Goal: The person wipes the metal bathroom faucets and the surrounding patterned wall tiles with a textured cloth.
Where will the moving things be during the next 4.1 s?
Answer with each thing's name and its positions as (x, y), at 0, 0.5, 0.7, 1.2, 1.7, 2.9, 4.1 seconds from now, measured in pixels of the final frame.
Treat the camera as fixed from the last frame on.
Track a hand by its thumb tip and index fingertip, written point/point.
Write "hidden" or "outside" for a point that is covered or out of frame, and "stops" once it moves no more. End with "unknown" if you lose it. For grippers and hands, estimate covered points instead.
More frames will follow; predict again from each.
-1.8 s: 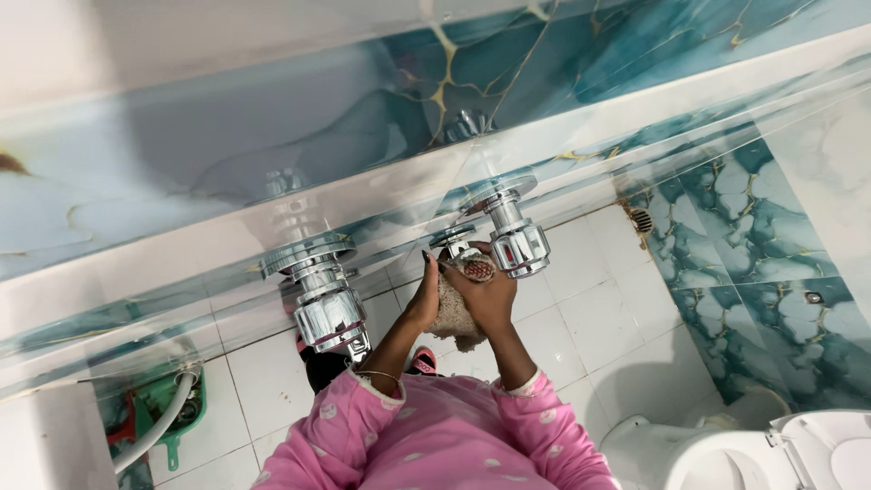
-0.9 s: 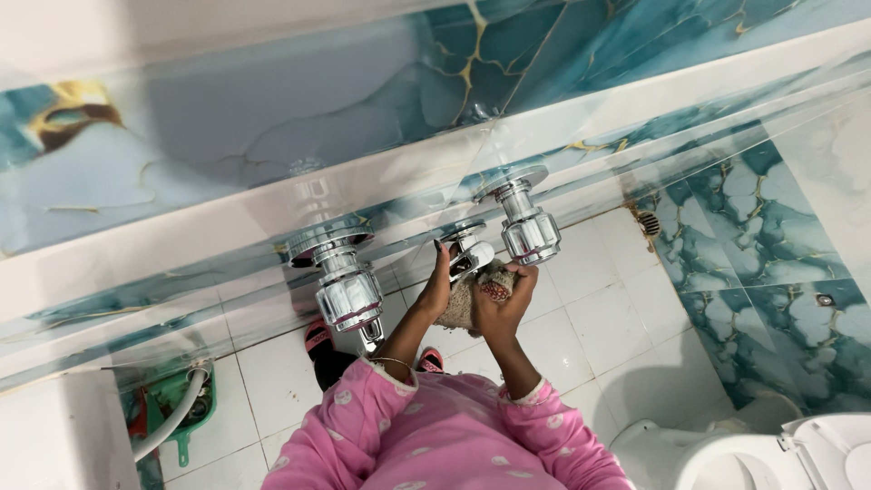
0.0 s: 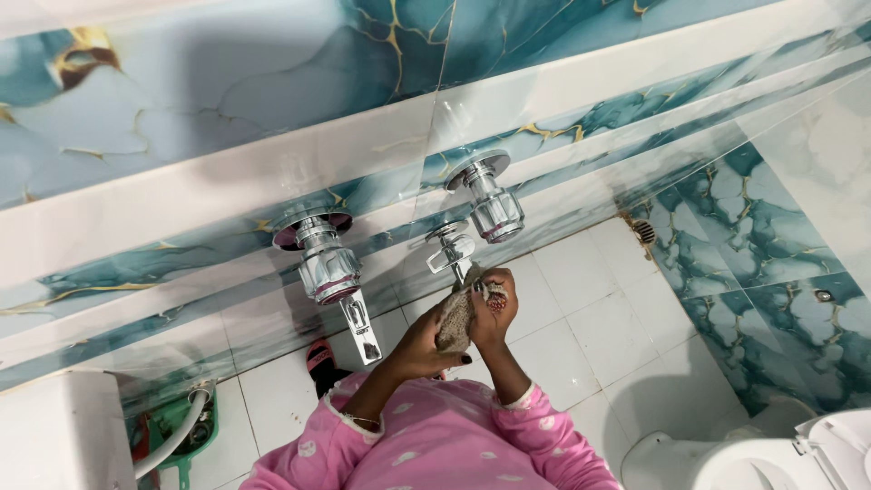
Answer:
beige knitted cloth: (456, 316) (443, 312) (458, 307) (459, 276) (437, 258) (434, 262) (434, 269)
left hand: (464, 359)/(456, 303) (432, 315)/(432, 299) (442, 317)/(444, 295) (428, 280)/(427, 250) (422, 261)/(424, 224) (438, 293)/(410, 242) (441, 285)/(422, 242)
right hand: (476, 289)/(484, 283) (462, 302)/(471, 276) (490, 305)/(490, 277) (506, 267)/(512, 247) (451, 254)/(456, 241) (428, 250)/(461, 215) (445, 251)/(454, 245)

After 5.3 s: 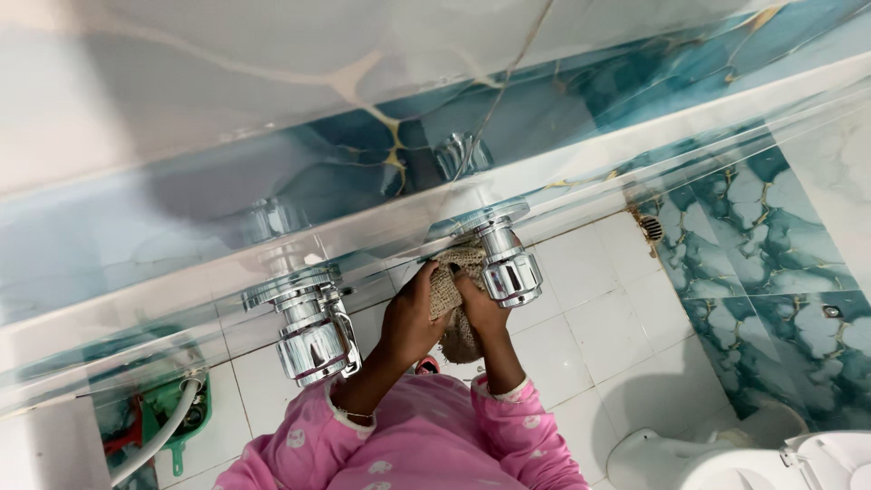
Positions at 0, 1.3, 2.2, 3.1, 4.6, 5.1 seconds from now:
beige knitted cloth: (450, 286) (471, 309) (469, 318) (472, 310) (470, 309) (481, 312)
left hand: (451, 312)/(433, 261) (440, 331)/(434, 289) (446, 349)/(437, 316) (451, 326)/(436, 271) (442, 321)/(432, 271) (457, 329)/(449, 289)
right hand: (457, 275)/(465, 268) (467, 315)/(517, 299) (476, 318)/(510, 282) (455, 326)/(506, 271) (464, 318)/(496, 270) (477, 317)/(505, 292)

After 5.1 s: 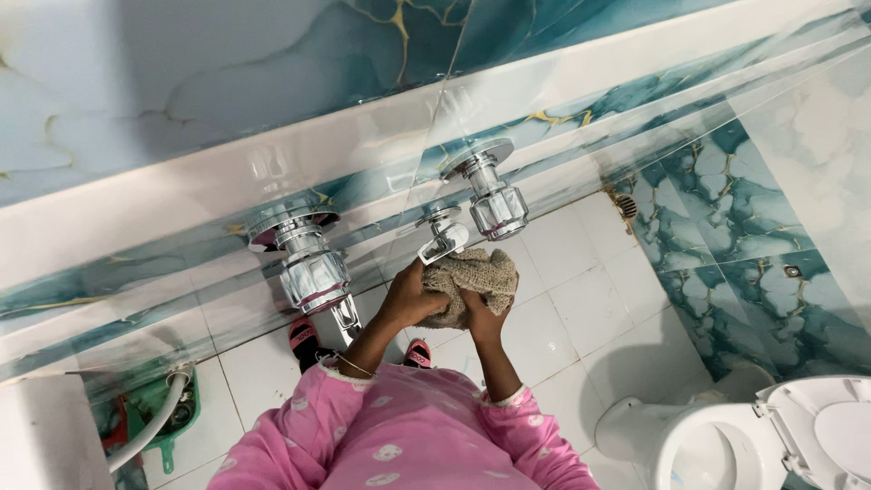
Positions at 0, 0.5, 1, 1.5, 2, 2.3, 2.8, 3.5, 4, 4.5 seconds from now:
beige knitted cloth: (468, 282) (470, 296) (449, 285) (449, 288) (454, 280) (455, 287) (452, 323) (350, 305) (350, 297) (346, 292)
left hand: (445, 298)/(436, 260) (441, 311)/(427, 277) (430, 295)/(402, 247) (429, 286)/(419, 245) (433, 274)/(431, 265) (433, 289)/(430, 293) (417, 349)/(404, 304) (336, 321)/(315, 279) (346, 289)/(344, 267) (334, 282)/(336, 269)
right hand: (464, 286)/(492, 262) (469, 298)/(516, 273) (468, 262)/(462, 261) (465, 266)/(455, 252) (468, 258)/(472, 243) (464, 276)/(482, 255) (460, 326)/(472, 282) (377, 311)/(388, 292) (358, 295)/(371, 283) (347, 291)/(360, 273)

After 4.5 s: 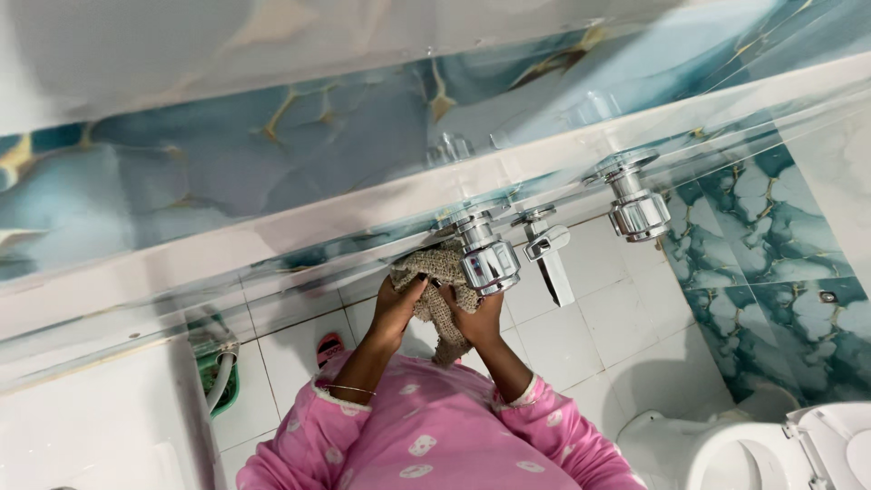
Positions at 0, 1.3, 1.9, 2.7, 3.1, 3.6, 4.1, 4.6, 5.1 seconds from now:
beige knitted cloth: (437, 289) (434, 294) (455, 313) (459, 311) (464, 310) (450, 320) (447, 321) (445, 323) (442, 333)
left hand: (424, 279)/(420, 267) (426, 271)/(423, 260) (436, 334)/(420, 290) (446, 348)/(422, 284) (443, 337)/(428, 299) (440, 337)/(430, 308) (440, 328)/(435, 305) (436, 334)/(432, 314) (428, 340)/(428, 322)
right hand: (443, 287)/(454, 271) (444, 276)/(456, 255) (457, 328)/(474, 301) (471, 318)/(474, 290) (478, 321)/(539, 269) (473, 320)/(469, 299) (476, 300)/(468, 285) (475, 309)/(471, 304) (474, 315)/(468, 314)

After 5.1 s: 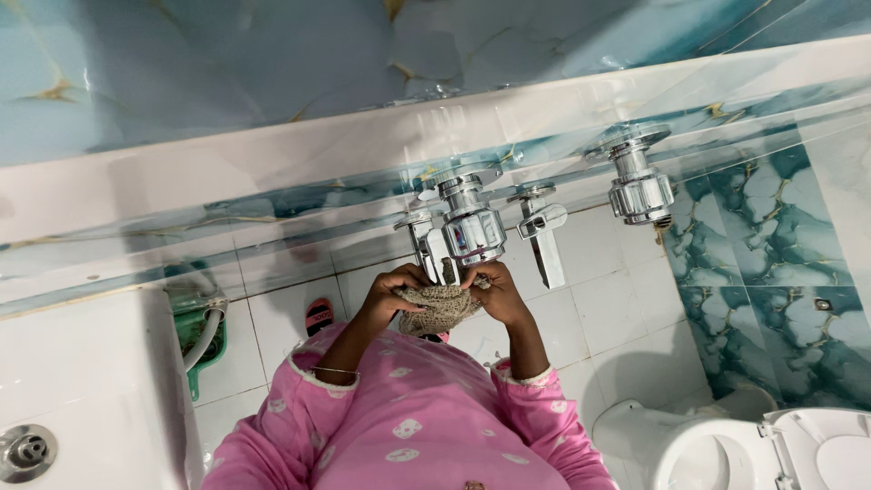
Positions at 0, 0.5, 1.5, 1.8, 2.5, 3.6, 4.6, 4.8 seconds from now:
beige knitted cloth: (437, 306) (437, 307) (439, 301) (434, 285) (439, 287) (432, 288) (456, 301) (456, 323)
left hand: (422, 312)/(424, 294) (418, 309)/(420, 293) (416, 291)/(416, 280) (412, 264)/(409, 254) (426, 272)/(410, 242) (423, 261)/(410, 245) (431, 314)/(440, 281) (430, 334)/(443, 301)
right hand: (471, 291)/(465, 289) (470, 286)/(461, 280) (470, 275)/(462, 269) (470, 255)/(464, 243) (467, 273)/(489, 249) (462, 267)/(457, 249) (484, 304)/(494, 279) (489, 321)/(495, 301)

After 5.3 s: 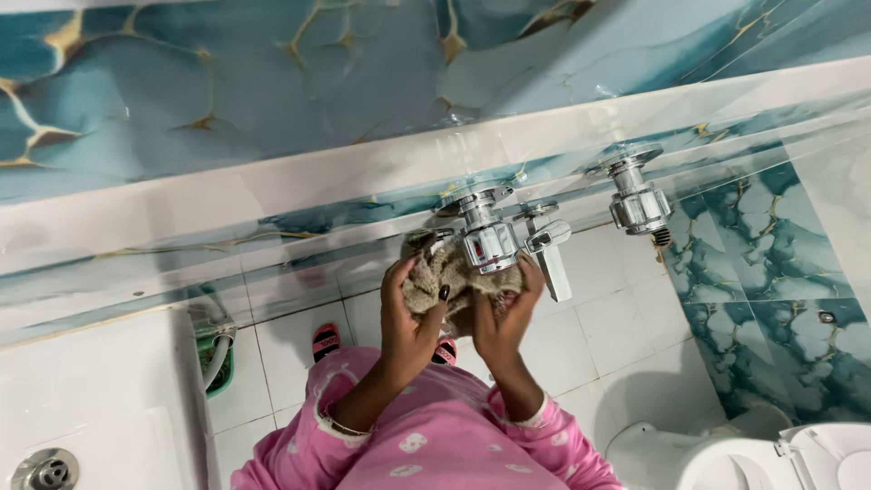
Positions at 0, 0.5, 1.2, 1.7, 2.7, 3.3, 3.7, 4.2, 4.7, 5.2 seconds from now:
beige knitted cloth: (446, 278) (434, 260) (440, 272) (440, 267) (427, 259) (432, 264) (432, 260) (478, 277) (507, 296) (500, 228)
left hand: (440, 302)/(412, 263) (443, 270)/(445, 256) (423, 263)/(434, 272) (425, 256)/(427, 280) (426, 272)/(417, 255) (433, 249)/(430, 251) (437, 267)/(429, 256) (448, 290)/(442, 262) (484, 317)/(480, 276) (494, 275)/(461, 217)
right hand: (478, 290)/(518, 263) (430, 289)/(452, 254) (429, 280)/(451, 245) (429, 275)/(451, 243) (450, 268)/(454, 255) (448, 264)/(459, 243) (462, 245)/(476, 228) (487, 286)/(517, 273) (493, 295)/(534, 266) (495, 259)/(552, 214)

